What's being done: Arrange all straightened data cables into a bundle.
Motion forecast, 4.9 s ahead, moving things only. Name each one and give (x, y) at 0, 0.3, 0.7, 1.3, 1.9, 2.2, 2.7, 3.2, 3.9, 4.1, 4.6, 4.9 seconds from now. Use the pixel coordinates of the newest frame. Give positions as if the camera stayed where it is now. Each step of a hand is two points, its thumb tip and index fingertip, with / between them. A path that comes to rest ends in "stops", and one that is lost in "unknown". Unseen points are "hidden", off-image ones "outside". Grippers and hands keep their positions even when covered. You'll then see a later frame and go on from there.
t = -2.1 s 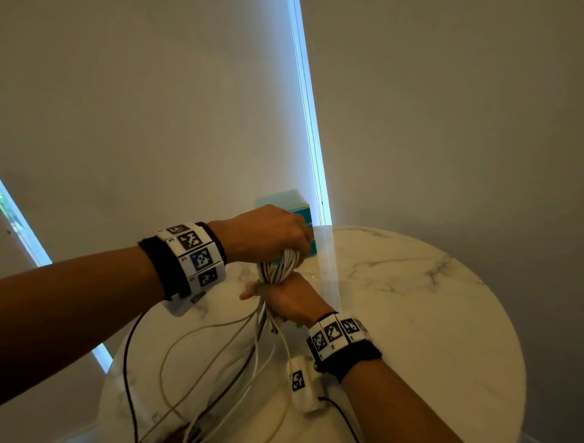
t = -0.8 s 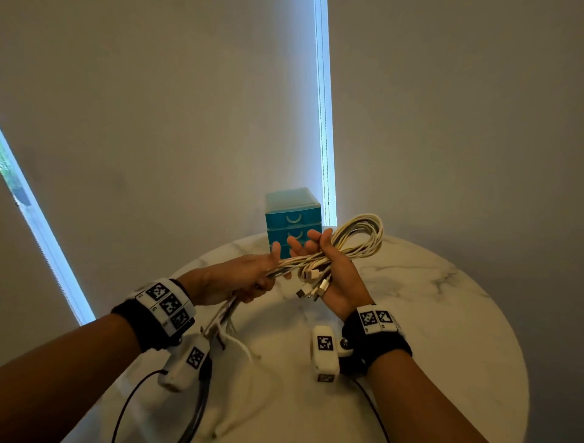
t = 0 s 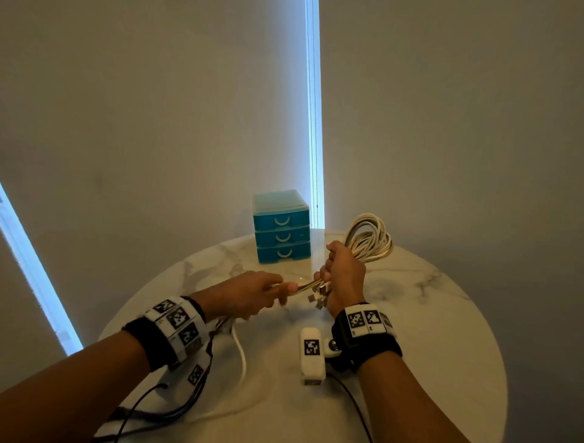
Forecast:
bundle of data cables: (358, 248) (364, 243) (294, 265) (265, 288) (282, 288) (282, 290) (274, 281) (271, 276) (265, 283) (267, 284) (287, 264) (314, 260)
left hand: (294, 283)/(284, 301) (293, 308)/(269, 312) (274, 257)/(266, 278) (275, 251)/(259, 262) (262, 270)/(281, 252) (270, 268)/(292, 238) (279, 258)/(278, 252) (266, 261)/(291, 243) (264, 267)/(287, 254) (261, 269)/(292, 258) (288, 255)/(310, 229) (292, 261)/(288, 237)
right hand: (327, 250)/(328, 258) (341, 236)/(345, 255) (279, 239)/(284, 284) (253, 312)/(258, 314) (272, 309)/(275, 308) (264, 301)/(268, 304) (245, 285)/(254, 296) (250, 283)/(249, 291) (220, 294)/(222, 288) (228, 291)/(225, 294) (260, 264)/(257, 260) (295, 256)/(289, 257)

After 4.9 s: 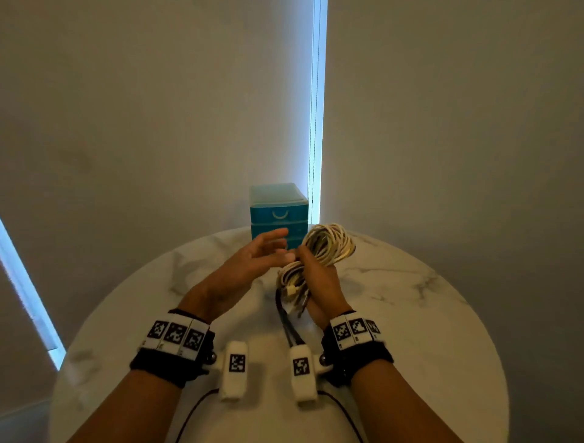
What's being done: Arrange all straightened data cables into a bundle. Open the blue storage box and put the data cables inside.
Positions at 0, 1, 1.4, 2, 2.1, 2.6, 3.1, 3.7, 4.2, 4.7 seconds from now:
bundle of data cables: (315, 258) (332, 268) (312, 268) (291, 285) (290, 287) (297, 282) (321, 279) (329, 277) (324, 279) (345, 279)
blue storage box: (279, 216) (279, 216) (279, 216) (279, 216) (279, 216) (279, 216) (279, 216) (279, 216) (285, 222) (261, 253)
blue plastic drawer: (279, 214) (279, 214) (279, 214) (279, 214) (279, 214) (279, 214) (281, 214) (286, 220) (285, 239) (289, 266)
left hand: (294, 258)/(289, 232) (295, 283)/(297, 270) (277, 260)/(277, 259) (271, 266)/(272, 262) (272, 268)/(277, 264) (287, 264)/(288, 263) (284, 239)/(282, 212) (290, 244)/(284, 225) (278, 220)/(284, 201) (264, 242)/(266, 221)
right hand: (295, 252)/(288, 253) (325, 257)/(318, 251) (297, 255)/(293, 267) (279, 249)/(266, 266) (278, 251)/(264, 269) (281, 260)/(274, 266) (314, 261)/(321, 275) (319, 258)/(327, 275) (318, 258)/(318, 271) (325, 256)/(309, 259)

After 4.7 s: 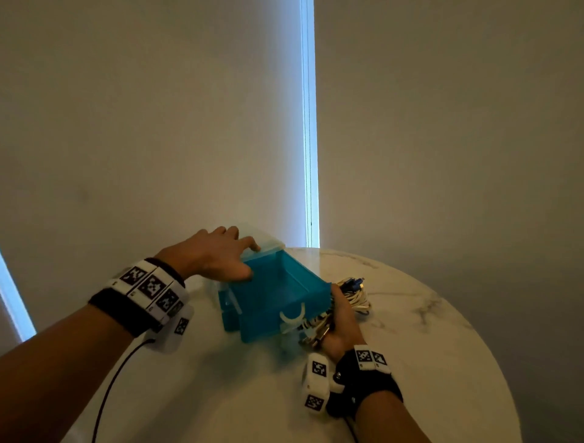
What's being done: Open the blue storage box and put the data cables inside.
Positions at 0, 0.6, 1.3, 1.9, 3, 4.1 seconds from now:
bundle of data cables: (339, 306) (400, 197) (258, 282) (268, 288) (277, 302) (265, 293)
blue storage box: (251, 283) (222, 296) (215, 306) stops
blue plastic drawer: (276, 297) (247, 331) stops
left hand: (252, 272)/(256, 249) (239, 251)/(240, 242) (227, 247)/(227, 247) (251, 254)/(236, 247) (257, 264)/(236, 246) (259, 260)/(240, 245)
right hand: (317, 283)/(303, 286) (366, 197)/(371, 203) (248, 308)/(269, 300) (226, 315)/(278, 302) (246, 279)/(270, 282) (255, 293)/(284, 277)

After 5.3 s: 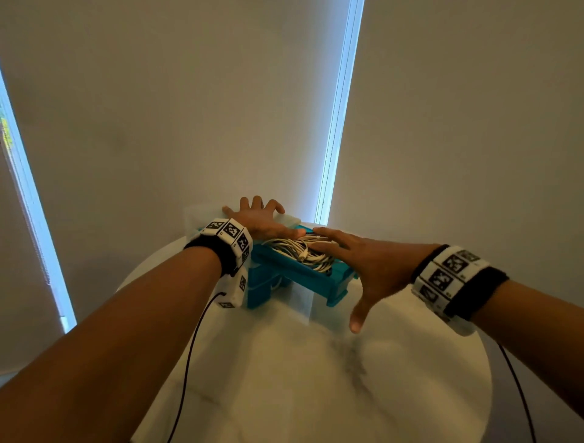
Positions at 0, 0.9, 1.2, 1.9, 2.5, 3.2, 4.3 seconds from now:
bundle of data cables: (303, 251) (288, 254) (287, 254) (276, 247) (283, 246) (277, 241) hidden
blue storage box: (246, 258) (249, 255) (247, 253) (246, 253) (249, 254) (251, 252) (257, 248)
blue plastic drawer: (308, 268) (290, 270) (289, 269) (273, 265) (280, 264) (276, 255) (266, 239)
left hand: (299, 236)/(277, 210) (295, 234)/(280, 209) (298, 233)/(280, 210) (286, 221)/(283, 217) (268, 245)/(285, 213) (269, 238)/(286, 216) (273, 239)/(290, 215)
right hand: (349, 324)/(308, 243) (304, 292)/(299, 252) (307, 290)/(296, 249) (288, 279)/(284, 236) (294, 280)/(298, 246) (283, 269)/(290, 236) (299, 249)/(313, 235)

